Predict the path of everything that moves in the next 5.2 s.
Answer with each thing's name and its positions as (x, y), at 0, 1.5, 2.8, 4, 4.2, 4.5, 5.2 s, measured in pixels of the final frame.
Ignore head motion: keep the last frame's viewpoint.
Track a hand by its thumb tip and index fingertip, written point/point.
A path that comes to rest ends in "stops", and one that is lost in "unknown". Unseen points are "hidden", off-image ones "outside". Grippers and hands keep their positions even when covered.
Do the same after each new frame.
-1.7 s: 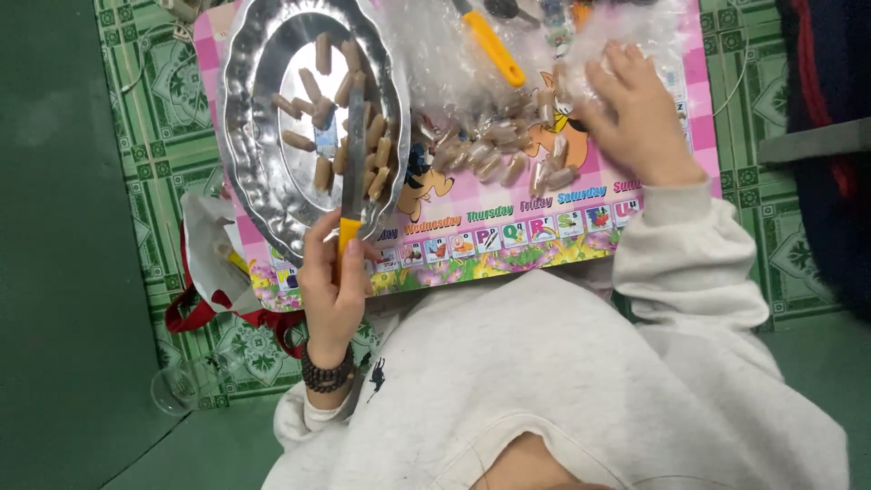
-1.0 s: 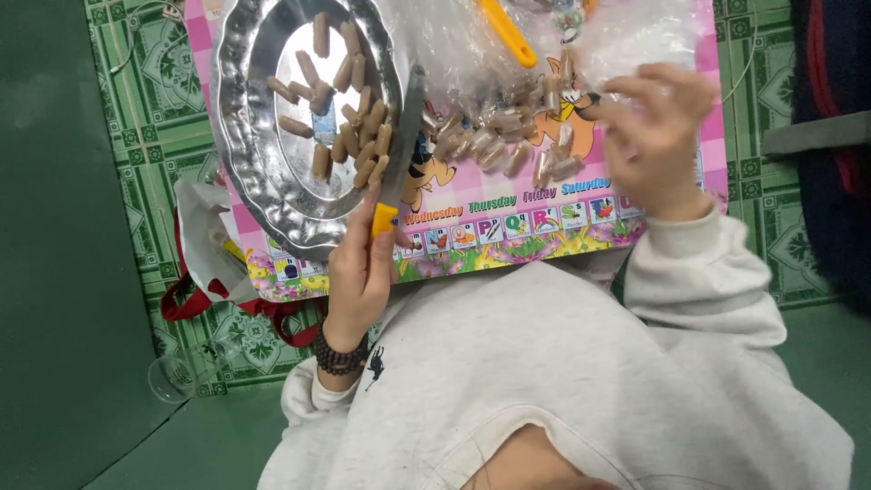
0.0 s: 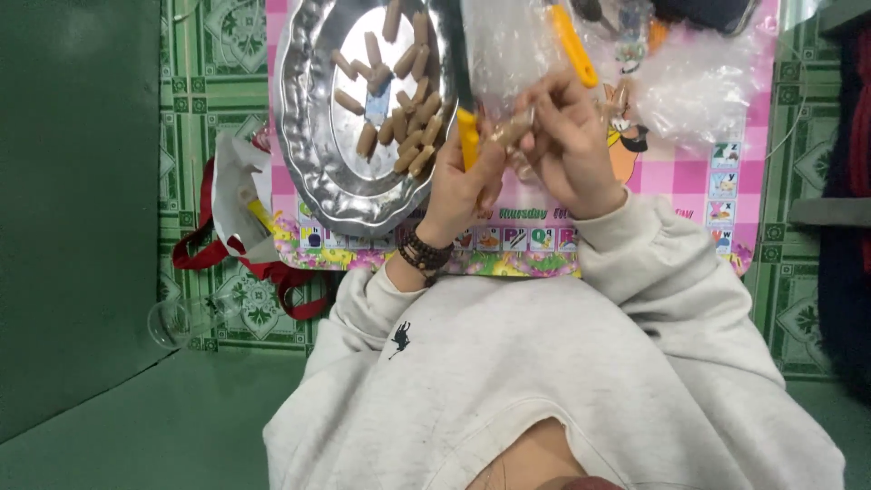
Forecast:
knife with yellow handle: (463, 84) (447, 92) (439, 79) (408, 90) (415, 83) (398, 78) (420, 159)
brown candy stick: (512, 131) (496, 130) (491, 130) (494, 136) (494, 138) (478, 135) (455, 125)
clear plastic candy wrapper: (514, 128) (500, 130) (496, 130) (498, 133) (499, 135) (495, 132) (465, 129)
left hand: (498, 149)/(496, 136) (485, 151)/(480, 130) (464, 132)/(476, 113) (471, 139)/(457, 121) (475, 142)/(462, 119) (456, 138)/(440, 111) (411, 206)/(406, 192)
right hand: (542, 102)/(543, 93) (498, 135)/(503, 117) (518, 119)/(512, 124) (524, 118)/(517, 138) (519, 125)/(514, 145) (518, 119)/(514, 143) (484, 109)/(481, 124)

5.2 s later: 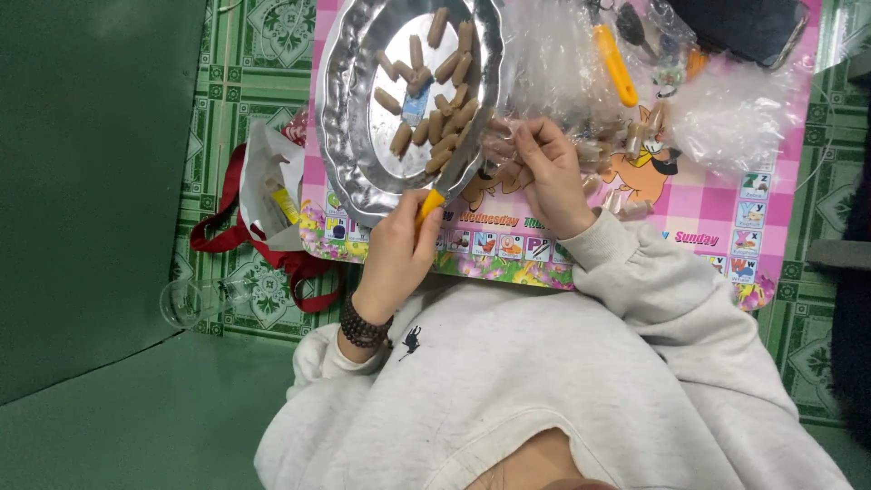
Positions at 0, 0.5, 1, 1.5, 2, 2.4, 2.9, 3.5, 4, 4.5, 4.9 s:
knife with yellow handle: (453, 166) (445, 159) (430, 157) (415, 150) (450, 60) (353, 59) (366, 168) (362, 172) (317, 175) (352, 152) (385, 161)
brown candy stick: (489, 137) (473, 129) (467, 134) hidden hidden hidden hidden hidden hidden hidden hidden
clear plastic candy wrapper: (498, 142) (500, 137) (517, 146) (757, 126) hidden hidden hidden hidden hidden hidden hidden
left hand: (440, 210)/(435, 197) (434, 209)/(427, 194) (421, 203)/(416, 188) (412, 196)/(405, 182) (456, 113)/(433, 112) (359, 102)/(349, 81) (351, 216)/(339, 202) (344, 219)/(332, 200) (323, 220)/(305, 197) (343, 204)/(328, 186) (374, 213)/(361, 192)
right hand: (521, 124)/(515, 138) (532, 124)/(529, 138) (538, 135)/(532, 146) (758, 115)/(759, 109) (693, 140)/(696, 135) (691, 138)/(692, 132) (694, 138)/(697, 131) (691, 140)/(694, 129) (692, 140)/(702, 129) (660, 146)/(686, 112) (680, 129)/(699, 109)

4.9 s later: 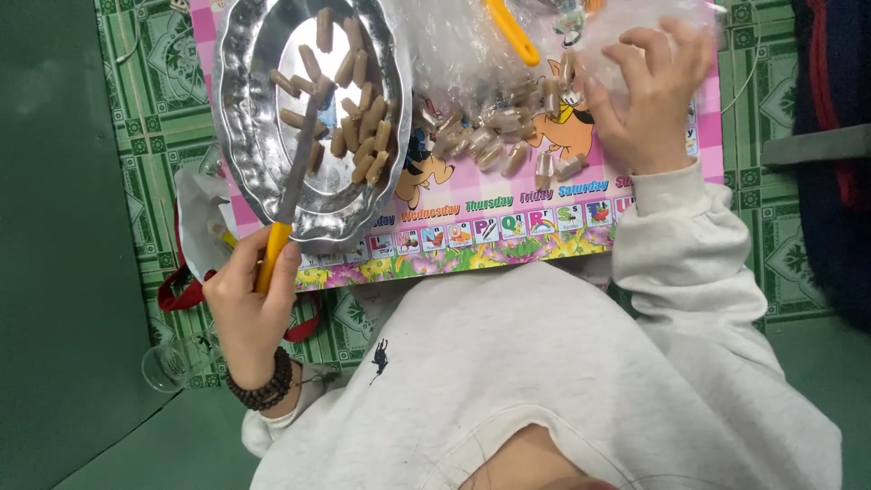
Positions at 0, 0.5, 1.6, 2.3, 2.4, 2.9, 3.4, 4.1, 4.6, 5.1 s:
knife with yellow handle: (291, 191) (305, 197) (426, 60) (450, 60) (463, 66) (492, 80) (482, 73) (449, 57) (429, 60) (446, 77)
brown candy stick: (572, 167) (562, 167) (468, 99) (483, 100) (489, 100) (519, 99) (524, 100) (491, 98) (505, 93) (481, 136)
clear plastic candy wrapper: (572, 167) (562, 167) (468, 99) (483, 100) (489, 100) (517, 104) (520, 105) (491, 104) (507, 90) (481, 136)
left hand: (295, 246)/(276, 229) (298, 249)/(291, 233) (458, 118)/(462, 89) (477, 117)/(466, 91) (471, 121)/(467, 103) (499, 152)/(489, 109) (502, 144)/(497, 117) (491, 134)/(460, 87) (473, 119)/(454, 96) (463, 120)/(433, 84)
right hand: (589, 79)/(603, 53) (564, 165)/(564, 151) (480, 120)/(478, 88) (489, 113)/(481, 90) (504, 103)/(491, 89) (536, 75)/(543, 63) (551, 69)/(556, 55) (498, 102)/(503, 77) (515, 106)/(534, 25) (483, 136)/(482, 122)

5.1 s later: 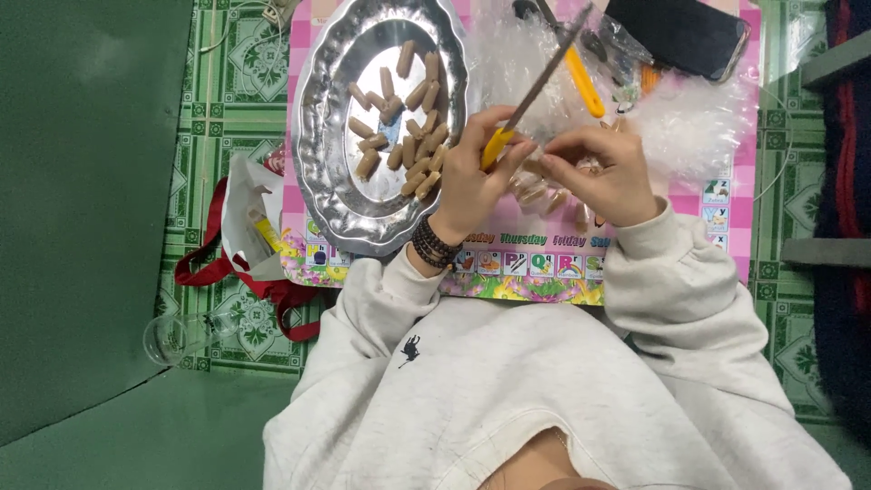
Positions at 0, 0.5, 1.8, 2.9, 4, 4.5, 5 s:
knife with yellow handle: (525, 105) (503, 96) (493, 75) (342, 134) (350, 101) (360, 103) (431, 118)
brown candy stick: (539, 163) (543, 143) (524, 135) (395, 80) hidden hidden hidden
clear plastic candy wrapper: (539, 163) (539, 146) (525, 151) (400, 85) (396, 60) (530, 102) (656, 141)
left hand: (530, 144)/(514, 108) (531, 140)/(514, 124) (507, 119)/(515, 118) (343, 180)/(334, 160) (352, 141)/(343, 125) (360, 150)/(350, 125) (415, 166)/(413, 144)
right hand: (540, 163)/(543, 151) (558, 136)/(560, 131) (552, 151)/(541, 150) (415, 85)/(414, 88) (409, 17)/(400, 30) (524, 62)/(524, 57) (669, 152)/(677, 137)

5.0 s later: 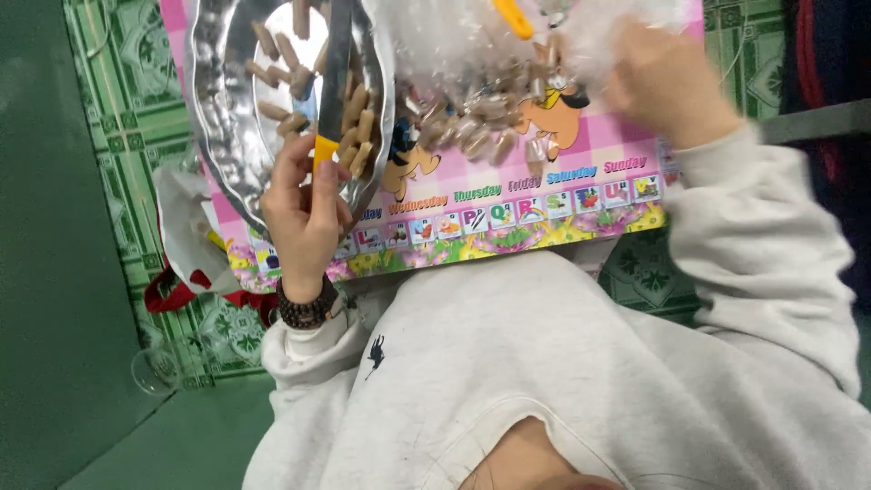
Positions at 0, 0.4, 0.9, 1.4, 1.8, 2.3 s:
knife with yellow handle: (332, 102) (328, 113) (353, 120) (350, 125) (351, 129) (381, 144)
left hand: (329, 164)/(321, 138) (326, 172)/(317, 146) (345, 178)/(337, 150) (346, 183)/(334, 155) (343, 186)/(334, 158) (364, 195)/(361, 168)
right hand: (622, 67)/(628, 48) (564, 82)/(586, 26) (557, 89)/(576, 40) (557, 88)/(580, 45) (559, 88)/(584, 34) (572, 71)/(577, 26)

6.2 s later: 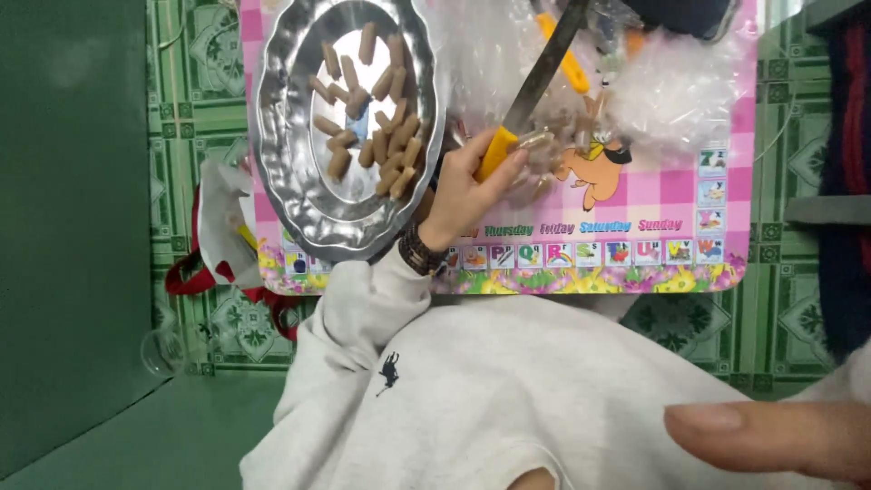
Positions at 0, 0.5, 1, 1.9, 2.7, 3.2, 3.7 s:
knife with yellow handle: (524, 102) (508, 94) (524, 100) (517, 88) (520, 87) (523, 91) (514, 86)
brown candy stick in clear wrapper: (535, 142) (525, 133) (547, 135) (563, 129) (577, 116) (542, 137) (537, 144)
left hand: (523, 155)/(518, 143) (516, 153)/(507, 137) (533, 163)/(529, 141) (530, 159)/(531, 124) (529, 161)/(528, 113) (538, 167)/(527, 127) (526, 157)/(525, 133)

